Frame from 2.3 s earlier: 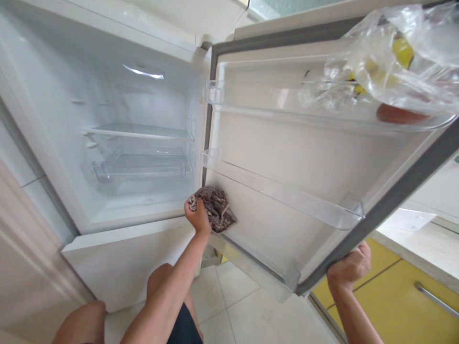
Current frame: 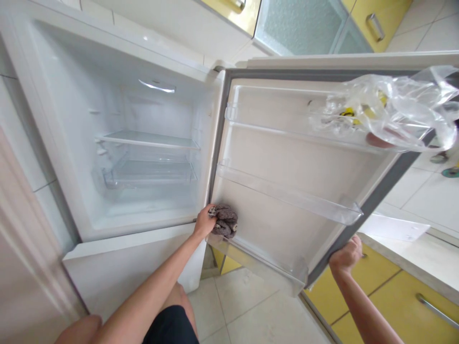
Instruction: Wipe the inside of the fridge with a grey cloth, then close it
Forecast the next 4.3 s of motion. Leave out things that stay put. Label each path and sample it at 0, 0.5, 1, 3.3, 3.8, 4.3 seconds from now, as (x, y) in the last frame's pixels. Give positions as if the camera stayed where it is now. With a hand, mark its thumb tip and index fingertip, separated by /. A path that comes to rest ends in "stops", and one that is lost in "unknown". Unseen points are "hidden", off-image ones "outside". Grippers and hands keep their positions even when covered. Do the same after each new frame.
grey and beige cloth: (224, 221) (207, 229) (204, 266) (261, 249) (397, 336) (328, 265)
white fridge door with clear shelves: (301, 177) (289, 181) (289, 181) (295, 192) (289, 201) (292, 197)
left hand: (214, 217)/(220, 207) (193, 227)/(189, 212) (196, 270)/(193, 241) (232, 294)/(245, 262) (230, 295)/(243, 258) (231, 302)/(243, 258)
right hand: (349, 238)/(343, 240) (338, 272)/(340, 274) (180, 305)/(205, 233) (273, 217)/(256, 207) (399, 337)/(403, 312) (323, 262)/(348, 246)

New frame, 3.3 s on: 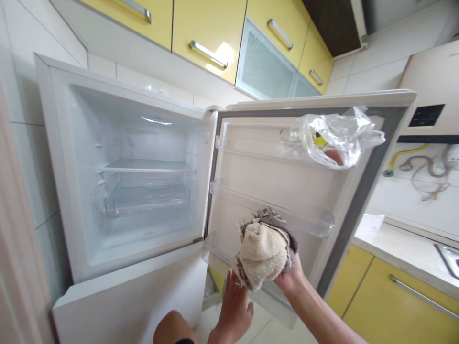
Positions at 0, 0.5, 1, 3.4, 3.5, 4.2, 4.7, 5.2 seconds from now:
grey and beige cloth: (267, 248) (365, 291) (314, 248) hidden (250, 192) (292, 204) (240, 177) (244, 179)
white fridge door with clear shelves: (283, 201) (280, 209) (282, 206) (283, 211) (282, 211) (275, 207) (277, 210) (280, 213)
left hand: (244, 308)/(251, 273) (242, 310)/(248, 269) (244, 316)/(249, 269) (246, 318)/(246, 268) (247, 316)/(247, 267) (249, 312)/(250, 267) (252, 311)/(250, 265) (243, 323)/(245, 268)
right hand: (272, 221)/(258, 215) (366, 290)/(366, 274) (311, 248)/(323, 232) unknown

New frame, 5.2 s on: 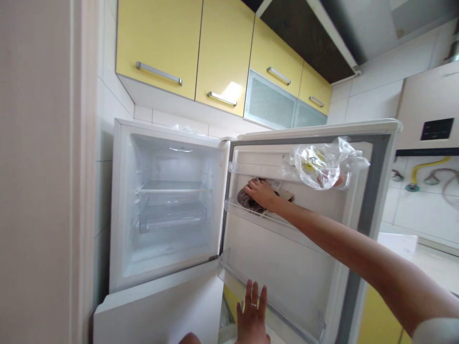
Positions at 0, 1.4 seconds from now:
grey and beige cloth: (255, 197) (271, 253)
left hand: outside/(262, 287) (256, 288)/(255, 272)
right hand: (250, 191)/(246, 192) (272, 248)/(272, 228)

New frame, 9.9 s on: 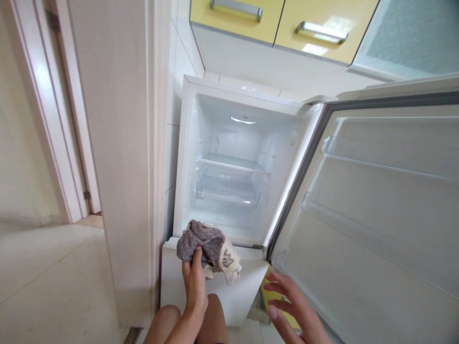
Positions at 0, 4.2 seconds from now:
grey and beige cloth: (207, 248) (241, 216)
left hand: (197, 245)/(195, 242) (191, 264)/(193, 248)
right hand: (264, 301)/(260, 268) (237, 219)/(246, 217)

